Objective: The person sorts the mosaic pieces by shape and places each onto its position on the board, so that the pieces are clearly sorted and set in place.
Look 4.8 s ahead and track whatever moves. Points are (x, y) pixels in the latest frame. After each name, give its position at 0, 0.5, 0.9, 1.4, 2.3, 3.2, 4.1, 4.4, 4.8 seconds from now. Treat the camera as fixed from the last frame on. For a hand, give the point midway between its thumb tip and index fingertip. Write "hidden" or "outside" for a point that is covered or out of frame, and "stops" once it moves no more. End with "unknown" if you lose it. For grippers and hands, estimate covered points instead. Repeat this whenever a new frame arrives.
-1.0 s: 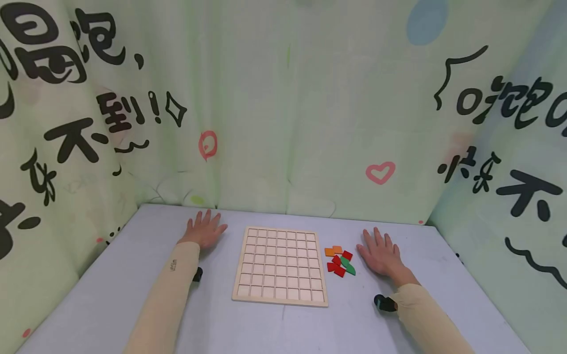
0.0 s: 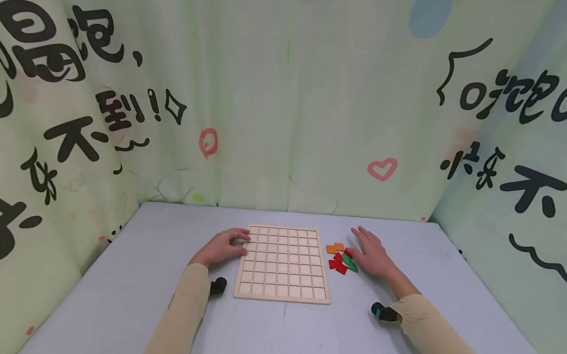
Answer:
red square tile: (348, 253) (348, 253) (348, 253) (349, 252) (349, 249) (350, 248) (318, 233) (304, 236) (292, 241)
right hand: (356, 237) (356, 245) (356, 249) (357, 251) (354, 247) (354, 246) (324, 231) (311, 234) (298, 239)

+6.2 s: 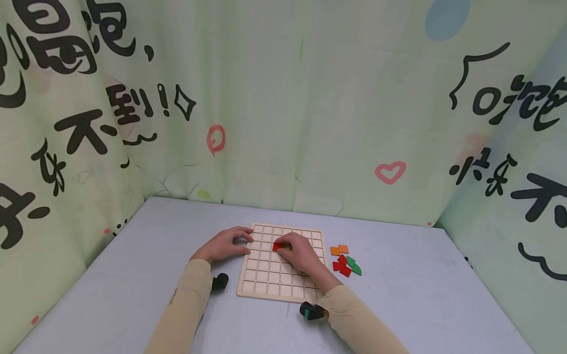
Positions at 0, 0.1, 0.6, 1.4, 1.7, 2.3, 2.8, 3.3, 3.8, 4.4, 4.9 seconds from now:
right hand: (284, 244) (283, 244) (283, 243) (285, 243) (285, 244) (284, 244) (287, 241) (299, 238) (328, 239) (353, 244) (365, 251)

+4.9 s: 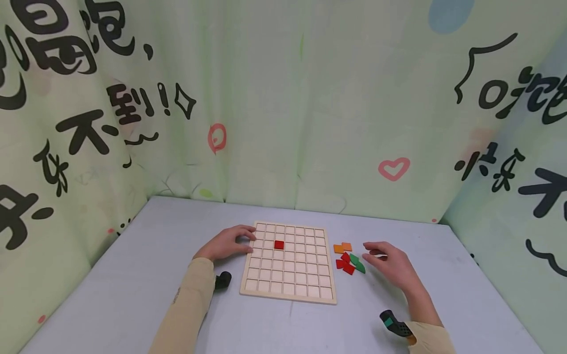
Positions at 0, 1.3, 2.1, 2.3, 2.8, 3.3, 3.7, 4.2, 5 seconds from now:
orange square tile: (346, 247) (346, 247) (347, 245) (347, 245) (350, 244) (350, 245) (346, 238) (330, 238) (311, 242)
right hand: (369, 249) (356, 244) (352, 244) (352, 244) (356, 243) (355, 243) (349, 237) (334, 237) (317, 241)

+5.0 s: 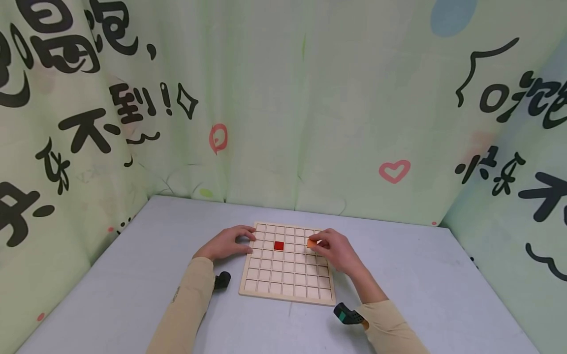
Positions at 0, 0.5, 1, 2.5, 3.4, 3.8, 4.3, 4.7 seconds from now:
orange square tile: (311, 243) (304, 244) (296, 247) (289, 248) stops
right hand: (317, 242) (310, 243) (302, 244) (297, 244) (301, 242) (320, 234) (340, 234) (348, 242)

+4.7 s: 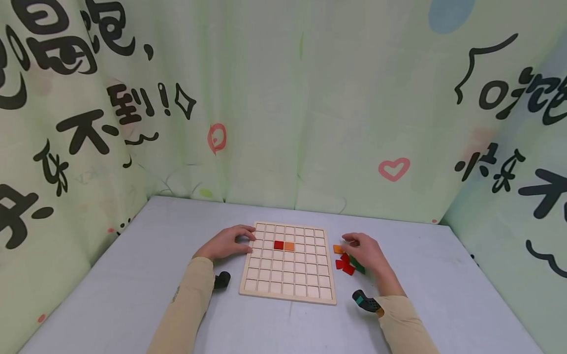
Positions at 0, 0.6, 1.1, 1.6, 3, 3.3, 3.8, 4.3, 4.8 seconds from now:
yellow-orange square tile: (338, 250) (337, 249) (338, 248) (338, 246) (330, 240) (323, 238) (310, 243) (302, 246) (300, 247)
right hand: (348, 241) (345, 245) (343, 245) (345, 244) (336, 237) (330, 236) (318, 241) (311, 244) (307, 245)

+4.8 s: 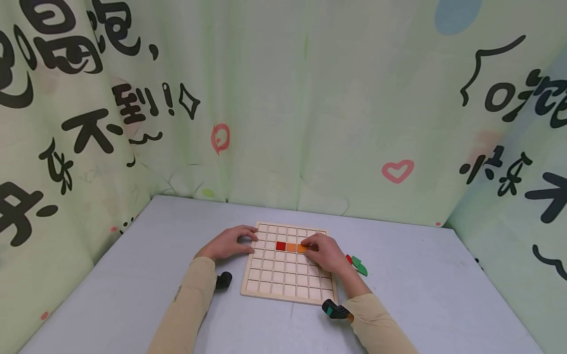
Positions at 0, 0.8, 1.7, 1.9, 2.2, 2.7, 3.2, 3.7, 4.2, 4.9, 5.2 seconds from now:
right hand: (310, 246) (310, 246) (310, 246) (311, 246) (324, 244) (350, 254) (361, 265) (366, 273) (361, 270) stops

